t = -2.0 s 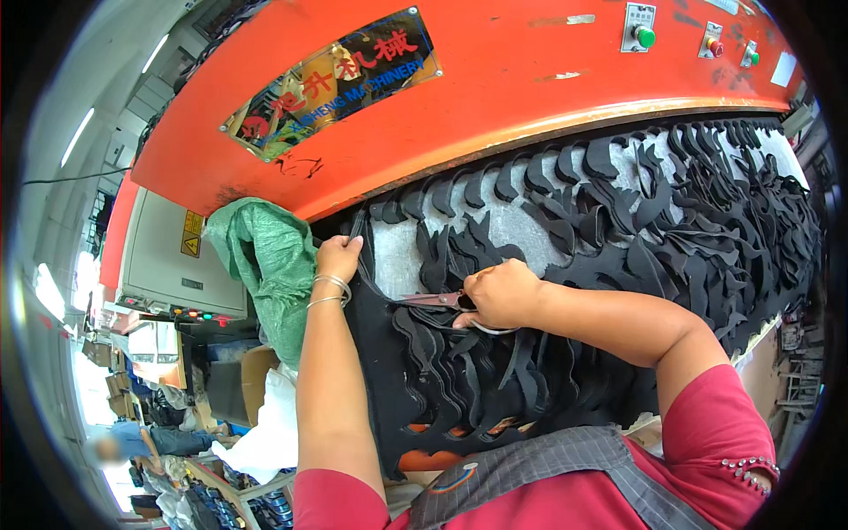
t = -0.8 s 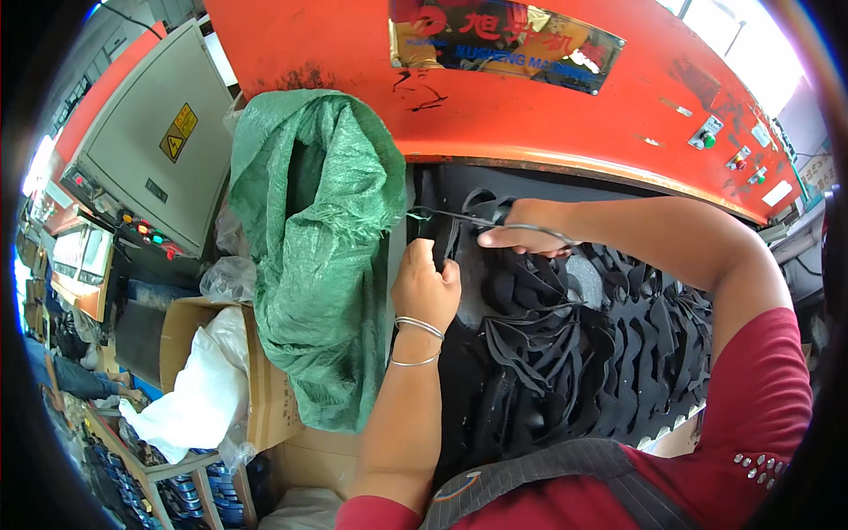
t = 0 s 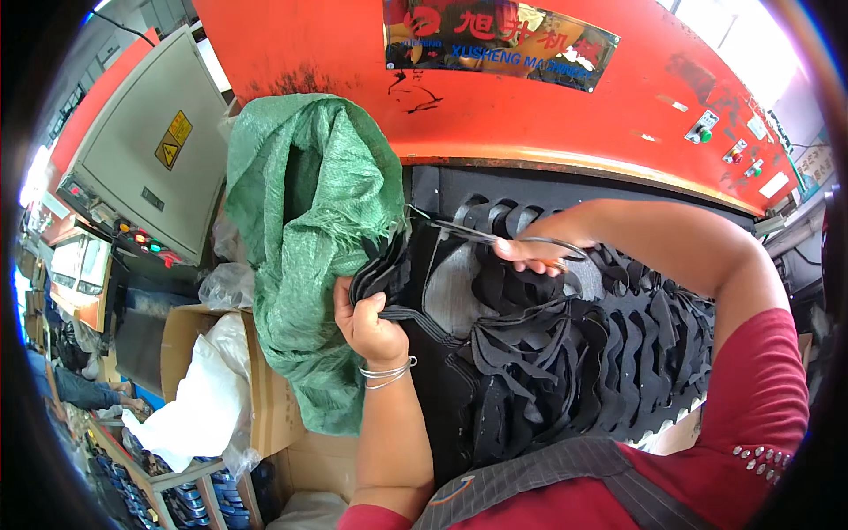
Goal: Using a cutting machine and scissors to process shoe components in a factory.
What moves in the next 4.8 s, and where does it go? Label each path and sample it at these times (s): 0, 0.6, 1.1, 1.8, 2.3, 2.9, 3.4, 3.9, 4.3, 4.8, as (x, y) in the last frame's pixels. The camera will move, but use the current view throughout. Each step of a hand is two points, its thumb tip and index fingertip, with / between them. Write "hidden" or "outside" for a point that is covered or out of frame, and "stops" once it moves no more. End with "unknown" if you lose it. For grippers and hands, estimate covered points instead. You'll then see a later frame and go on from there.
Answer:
orange-handled scissors: (496, 241) (512, 232) outside hidden hidden hidden hidden hidden hidden hidden
large black cut-out fabric waste: (563, 351) (574, 350) (574, 350) (602, 298) (615, 261) (658, 261) (576, 285) (576, 285) (576, 285) (590, 285)
green woven sack: (311, 245) (311, 245) (311, 245) (311, 245) (309, 260) (338, 265) (317, 284) (312, 276) (326, 270) (279, 339)
left hand: (379, 298)/(374, 282) (404, 351)/(380, 308) (410, 481)/(397, 456) (661, 369)/(627, 350) (358, 224)/(282, 182) (433, 407)/(422, 384) (273, 374)/(246, 382) (276, 351)/(249, 360) (270, 343)/(260, 345) (301, 435)/(292, 415)
right hand: (497, 242)/(530, 271) (541, 261)/(550, 221) outside (734, 295)/(747, 278) (733, 326)/(734, 321) (754, 150)/(738, 123) (706, 241)/(708, 186) (701, 320)/(710, 301) (714, 329)/(721, 312) (765, 297)/(765, 268)

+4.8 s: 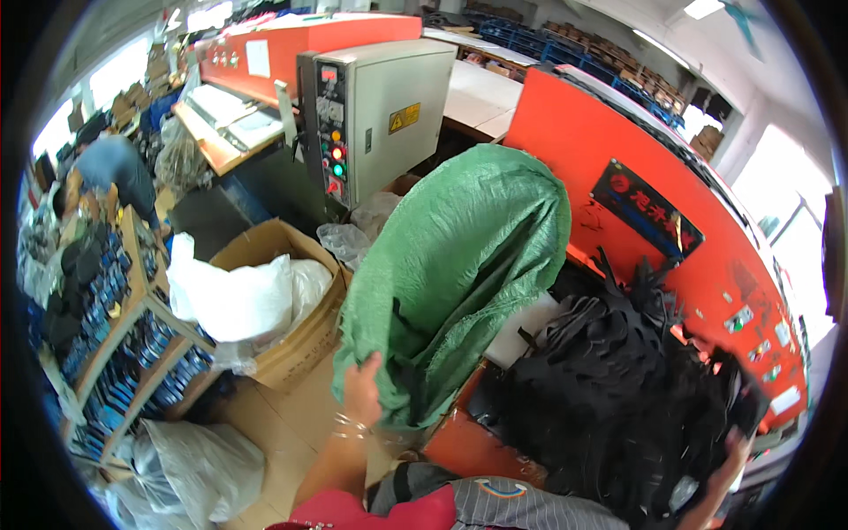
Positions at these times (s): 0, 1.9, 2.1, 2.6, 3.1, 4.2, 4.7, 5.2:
large black cut-out fabric waste: (616, 391) (451, 320) (424, 322) (438, 328) hidden hidden hidden hidden
green woven sack: (450, 285) (400, 367) (394, 327) (427, 306) (430, 323) (416, 247) (458, 265) (473, 270)
short black fabric scrap: hidden (611, 372) (611, 372) (599, 361) (586, 377) hidden hidden hidden
left hand: (374, 363)/(376, 347) (296, 499)/(321, 451) (227, 468)/(264, 430) (282, 414)/(243, 376) (208, 389)/(228, 373) (185, 174)/(182, 170) (526, 203)/(537, 189) (551, 197)/(535, 185)
right hand: (734, 435)/(741, 420) (372, 323)/(391, 293) (337, 402)/(334, 383) (591, 368)/(607, 366) (584, 367)/(594, 358) (564, 167)/(559, 164) (546, 212)/(540, 195) (531, 313)/(528, 301)

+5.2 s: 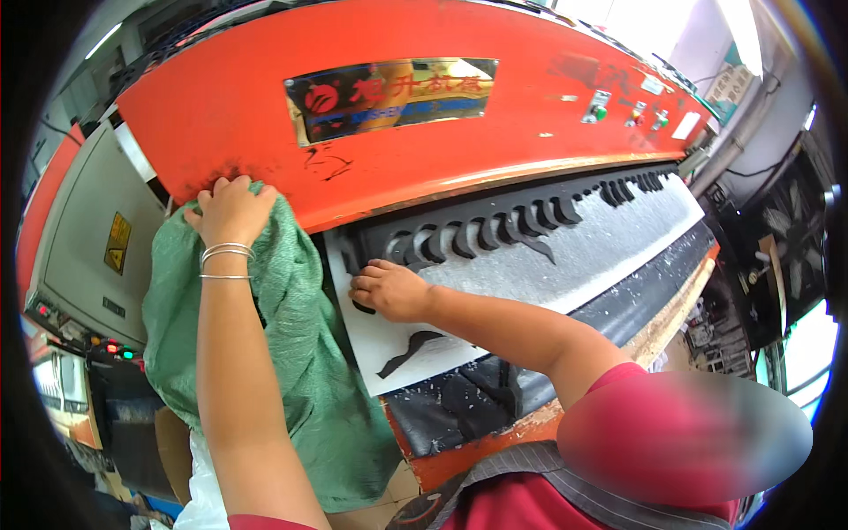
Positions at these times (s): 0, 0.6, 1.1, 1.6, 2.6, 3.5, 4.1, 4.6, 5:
green woven sack: (278, 344) (297, 365) (281, 336) (261, 344) (272, 347) (269, 353) (306, 345) (306, 331) (306, 331)
layered black fabric sheet: (523, 205) (523, 205) (523, 205) (523, 205) (523, 205) (523, 205) (523, 205) (523, 205) (567, 186)
long black fabric strip: (358, 285) (393, 356) (504, 370) (504, 370) (382, 403) hidden hidden hidden hidden
wavy black fabric scrap: (409, 351) (411, 366) (499, 326) (499, 326) (377, 385) hidden hidden hidden hidden
curved black fabric scrap: (539, 248) (539, 248) (534, 243) (496, 300) (406, 398) hidden hidden hidden hidden
left hand: (269, 188)/(246, 189) (279, 207)/(279, 203) (372, 361)/(343, 320) (310, 388)/(306, 403) (393, 431)/(374, 401) (418, 490)/(386, 455) (393, 463)/(370, 452) (560, 279)/(549, 276) (505, 217)/(487, 212)
right hand: (372, 302)/(358, 293) (398, 349)/(383, 331) (521, 265)/(531, 242) (520, 309)/(525, 305) (399, 455)/(372, 431) (309, 446)/(319, 439) (510, 315)/(500, 299) (629, 213)/(625, 214) (603, 182)/(606, 188)

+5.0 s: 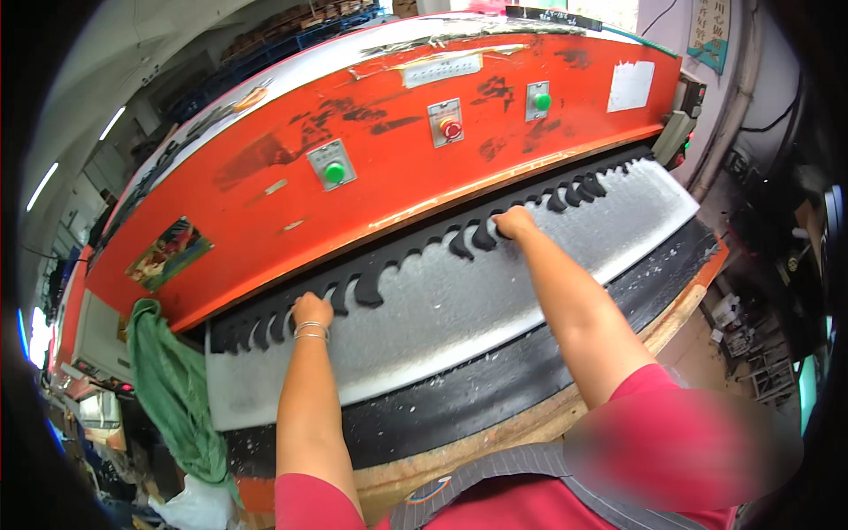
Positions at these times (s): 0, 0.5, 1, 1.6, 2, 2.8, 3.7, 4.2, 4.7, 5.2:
layered black fabric sheet: (417, 242) (417, 249) (417, 245) (457, 268) (448, 281) (483, 255) (425, 280) (472, 268) (481, 268) (496, 254)
left hand: (324, 301)/(311, 297) (318, 300)/(309, 300) (320, 286)/(311, 299) (340, 375)/(328, 391) (334, 378)/(317, 393) (331, 373)/(317, 386) (339, 366)/(326, 383) (305, 368)/(292, 384) (330, 380)/(320, 399) (326, 349)/(302, 352)
right hand: (492, 216)/(507, 219) (497, 198)/(495, 205) (490, 201)/(497, 211) (541, 265)/(548, 276) (535, 278)/(544, 291) (616, 227)/(630, 225) (624, 199)/(622, 211) (620, 222)/(629, 238) (636, 218)/(642, 232) (614, 193)/(626, 170)

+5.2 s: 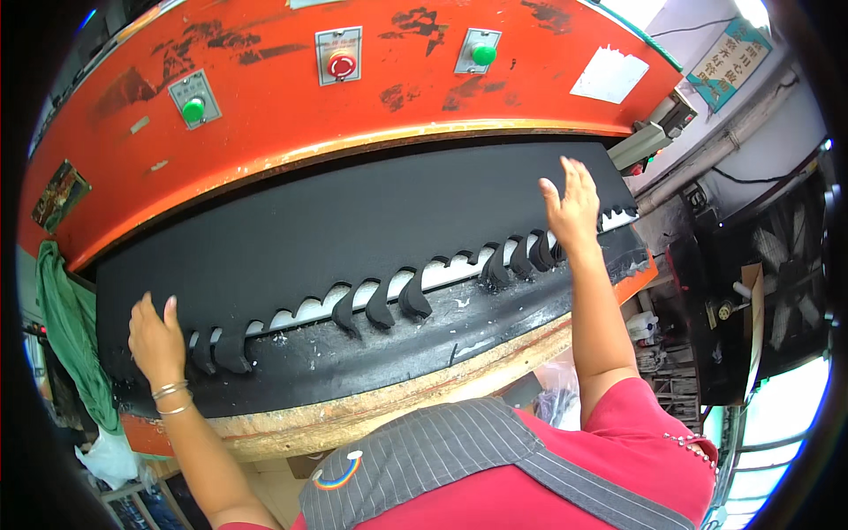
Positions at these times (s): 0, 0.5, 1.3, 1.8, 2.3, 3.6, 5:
curved metal cutting die: outside outside outside (423, 397) (243, 459) (244, 407) (180, 488)
white wax slab: hidden hidden hidden hidden hidden (294, 423) (216, 496)
left hand: (176, 303)/(158, 302) (244, 285)/(226, 264) (290, 352)/(281, 350) (423, 404)/(304, 325) (293, 487)/(275, 462) (258, 460)/(272, 416) (166, 505)/(169, 480)
right hand: (542, 182)/(568, 160) (463, 185)/(470, 144) outside (509, 420)/(454, 402) outside (300, 374)/(301, 368) (240, 494)/(226, 470)

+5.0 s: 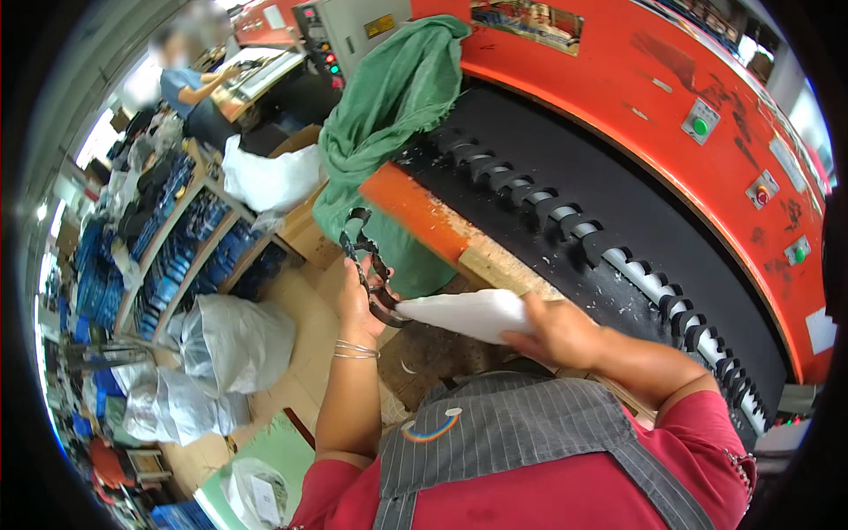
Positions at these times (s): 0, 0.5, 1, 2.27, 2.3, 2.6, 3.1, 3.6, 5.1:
curved metal cutting die: (371, 269) (558, 218) (581, 160) (507, 129) (500, 121) (474, 98) (465, 89) (461, 87) hidden
white wax slab: (470, 315) (795, 124) hidden hidden hidden hidden hidden hidden hidden
left hand: (342, 260)/(368, 253) (542, 244)/(538, 205) (571, 202)/(578, 191) (444, 121)/(453, 114) (441, 123)/(452, 116) (434, 125)/(445, 118) (446, 137)/(452, 125) (443, 138)/(450, 128) (710, 165)/(703, 166)
right hand: (511, 338)/(529, 312) (798, 134)/(801, 118) (744, 126)/(753, 115) (531, 198)/(531, 168) (525, 187)/(522, 159) (496, 131)/(493, 110) (465, 140)/(498, 117) (464, 142)/(491, 116) (819, 267)/(822, 288)

